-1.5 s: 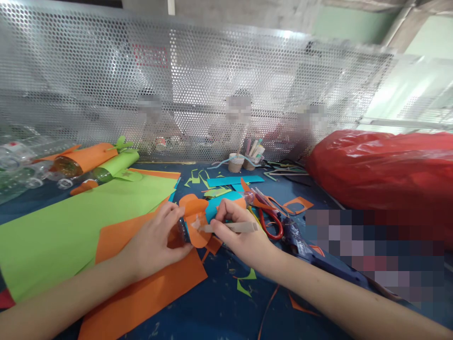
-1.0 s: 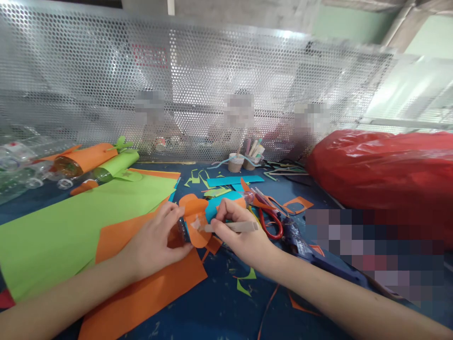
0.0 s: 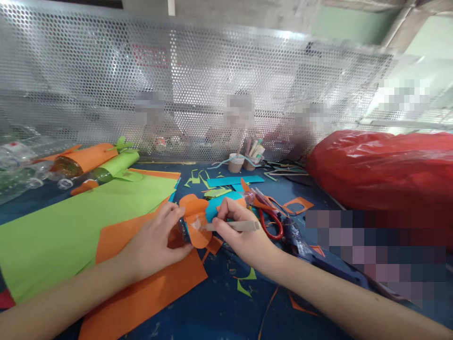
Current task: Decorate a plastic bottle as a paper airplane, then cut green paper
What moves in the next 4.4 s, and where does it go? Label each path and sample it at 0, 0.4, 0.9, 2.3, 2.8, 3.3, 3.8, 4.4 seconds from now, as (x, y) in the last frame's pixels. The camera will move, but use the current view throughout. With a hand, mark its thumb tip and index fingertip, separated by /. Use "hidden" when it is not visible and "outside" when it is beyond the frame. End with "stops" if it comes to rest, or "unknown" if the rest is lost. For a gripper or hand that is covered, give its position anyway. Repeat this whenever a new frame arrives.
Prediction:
gray marker pen: (231, 226) (232, 226) (232, 226) (230, 227) (230, 227) (231, 226) (243, 218) (234, 221)
right hand: (213, 221)/(223, 226) (213, 221)/(224, 226) (214, 221)/(224, 226) (212, 222)/(223, 226) (211, 222)/(222, 227) (213, 221)/(223, 226) (222, 204)/(228, 214) (213, 211)/(225, 217)

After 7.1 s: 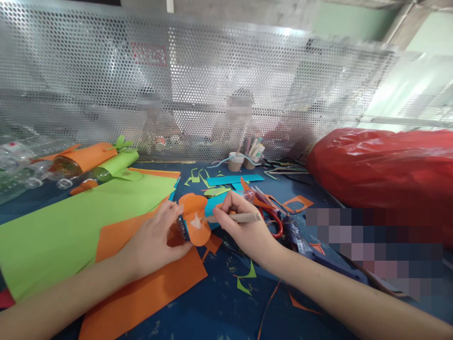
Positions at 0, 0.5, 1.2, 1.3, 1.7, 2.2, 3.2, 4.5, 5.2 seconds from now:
right hand: (214, 210)/(227, 218) (214, 209)/(226, 217) (215, 208)/(226, 217) (214, 209)/(225, 217) (213, 209)/(226, 217) (213, 208)/(226, 217) (221, 198)/(222, 214) (217, 212)/(228, 219) (216, 212)/(227, 221)

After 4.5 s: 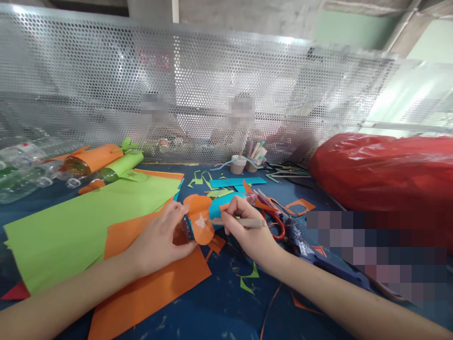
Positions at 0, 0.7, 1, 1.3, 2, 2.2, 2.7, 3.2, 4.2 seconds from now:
right hand: (220, 213)/(231, 221) (219, 214)/(230, 222) (219, 213)/(230, 221) (220, 214)/(229, 222) (218, 214)/(228, 222) (218, 214)/(228, 223) (219, 214)/(228, 223) (228, 204)/(236, 216) (222, 211)/(232, 220)

